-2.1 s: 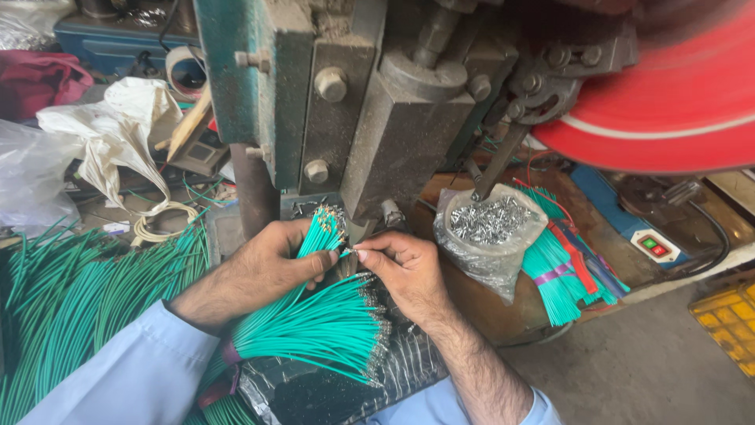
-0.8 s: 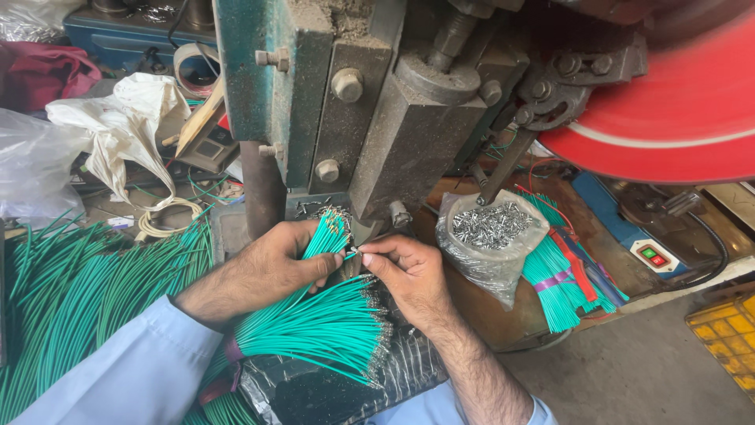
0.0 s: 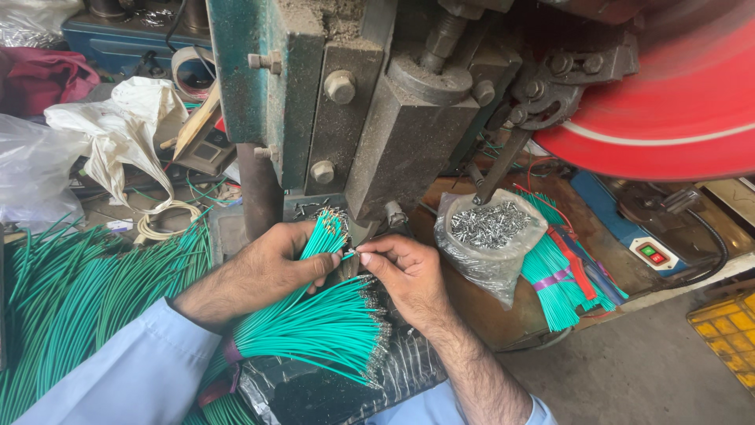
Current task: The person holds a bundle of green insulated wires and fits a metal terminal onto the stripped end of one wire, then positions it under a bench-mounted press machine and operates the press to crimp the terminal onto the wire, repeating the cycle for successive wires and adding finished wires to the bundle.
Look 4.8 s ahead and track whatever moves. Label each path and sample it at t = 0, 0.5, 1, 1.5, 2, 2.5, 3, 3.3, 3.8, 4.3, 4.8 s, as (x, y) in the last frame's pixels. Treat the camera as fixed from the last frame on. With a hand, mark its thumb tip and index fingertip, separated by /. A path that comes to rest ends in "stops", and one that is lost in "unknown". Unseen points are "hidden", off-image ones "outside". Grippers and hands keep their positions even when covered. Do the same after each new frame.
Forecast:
small metal terminal: (355, 253) (357, 252) (355, 252) (357, 250) (357, 251) (360, 251) (365, 249) (361, 249) (359, 249) (365, 262) (371, 275)
right hand: (366, 259)/(361, 249) (366, 259)/(361, 251) (367, 258)/(361, 249) (367, 257)/(363, 249) (368, 258)/(364, 249) (371, 260)/(366, 250) (375, 255)/(372, 248) (371, 254)/(366, 249) (368, 255)/(363, 247) (369, 254)/(364, 246) (389, 279)/(381, 271)

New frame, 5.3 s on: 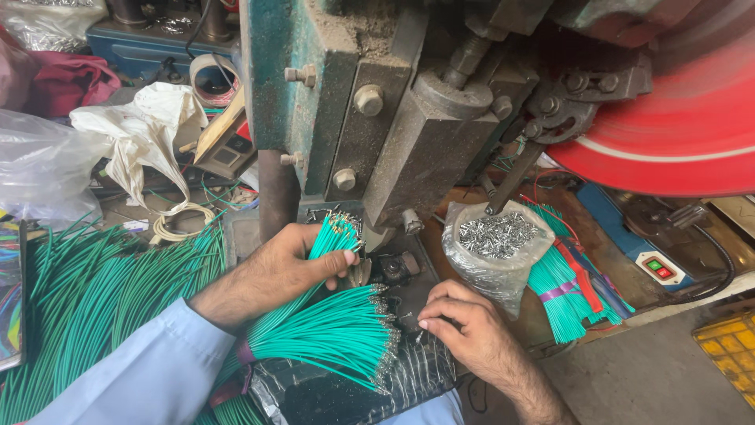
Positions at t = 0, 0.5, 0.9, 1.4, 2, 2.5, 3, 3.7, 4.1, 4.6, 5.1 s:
small metal terminal: (408, 315) (408, 315) (413, 284) (369, 258) (366, 257) (367, 258) stops
left hand: (352, 260)/(347, 271) (353, 267)/(346, 278) (353, 265)/(346, 274) (350, 260)/(347, 269) (348, 263)/(347, 268) (348, 263)/(354, 257) (349, 269)/(355, 261) (347, 270)/(353, 261) (347, 270)/(354, 257) (349, 273)/(356, 271) (350, 275)/(355, 273)
right hand: (427, 325)/(426, 319) (428, 320)/(428, 313) (422, 293)/(415, 280) (391, 261)/(385, 248) (379, 260)/(374, 256) (378, 261)/(373, 256) (382, 262)/(377, 255) stops

